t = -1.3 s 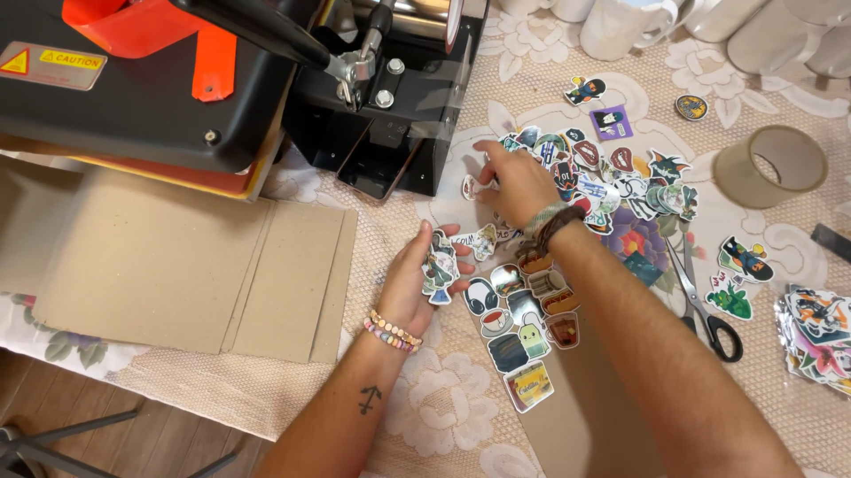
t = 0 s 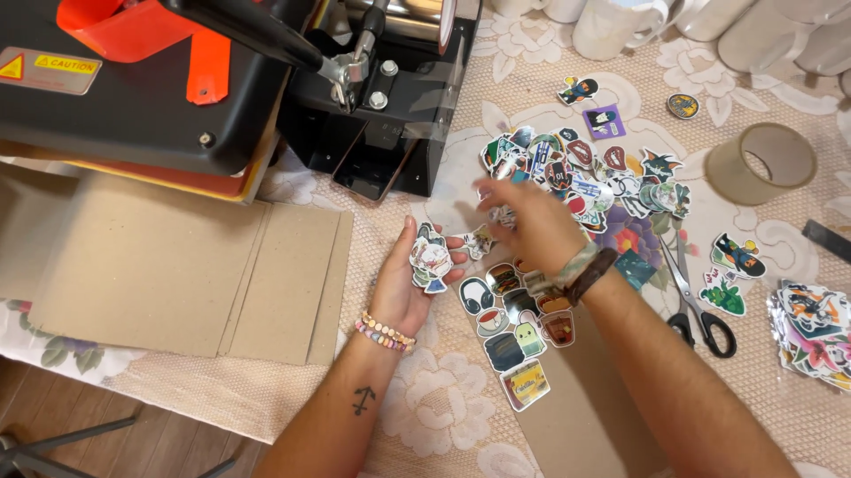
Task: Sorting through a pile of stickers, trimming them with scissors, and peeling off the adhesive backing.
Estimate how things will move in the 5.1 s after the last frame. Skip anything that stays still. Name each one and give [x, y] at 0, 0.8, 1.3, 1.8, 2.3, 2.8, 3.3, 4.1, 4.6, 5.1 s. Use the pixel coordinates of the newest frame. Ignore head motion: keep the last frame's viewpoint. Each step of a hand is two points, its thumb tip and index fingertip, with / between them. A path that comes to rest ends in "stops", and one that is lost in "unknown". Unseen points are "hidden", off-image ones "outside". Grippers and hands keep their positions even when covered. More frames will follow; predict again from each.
stack of white cartoon stickers: [429, 259] [436, 266] [435, 255] [437, 258] [449, 273] [727, 221] [835, 173] outside stops
bunch of grey-green stickers: [662, 198] [662, 198] [662, 198] [662, 198] [662, 198] [662, 198] [662, 198] [667, 193] [696, 191] [671, 204]
left hand: [409, 220]/[440, 232] [435, 232]/[449, 238] [448, 248]/[444, 238] [420, 220]/[456, 236] [420, 218]/[465, 224] [420, 242]/[444, 245] [410, 240]/[426, 241] [582, 75]/[574, 70] [646, 153]/[629, 147] [678, 215]/[685, 195]
right hand: [493, 228]/[473, 189] [501, 177]/[493, 130] [498, 207]/[478, 163] [483, 182]/[476, 145] [440, 269]/[461, 211] [730, 201]/[786, 166] [832, 170]/outside [656, 213]/[681, 162] [704, 194]/[713, 172] [688, 224]/[744, 193]

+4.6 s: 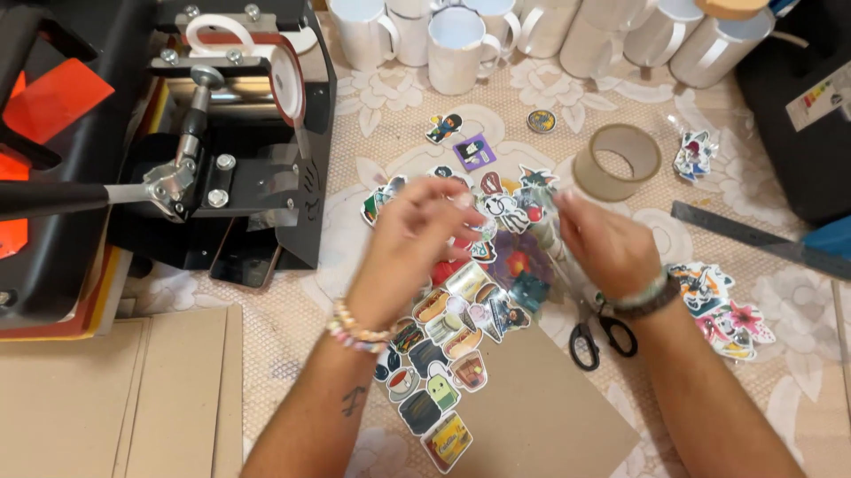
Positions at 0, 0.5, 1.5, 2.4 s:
bunch of grey-green stickers: [551, 212] [520, 237] [532, 249] [696, 151]
left hand: [465, 205]/[464, 194] [529, 245]/[535, 222] [529, 255]/[528, 188] [371, 176]/[350, 124]
right hand: [559, 212]/[557, 193] [536, 254]/[566, 220] [527, 259]/[556, 194] [688, 170]/[738, 138]

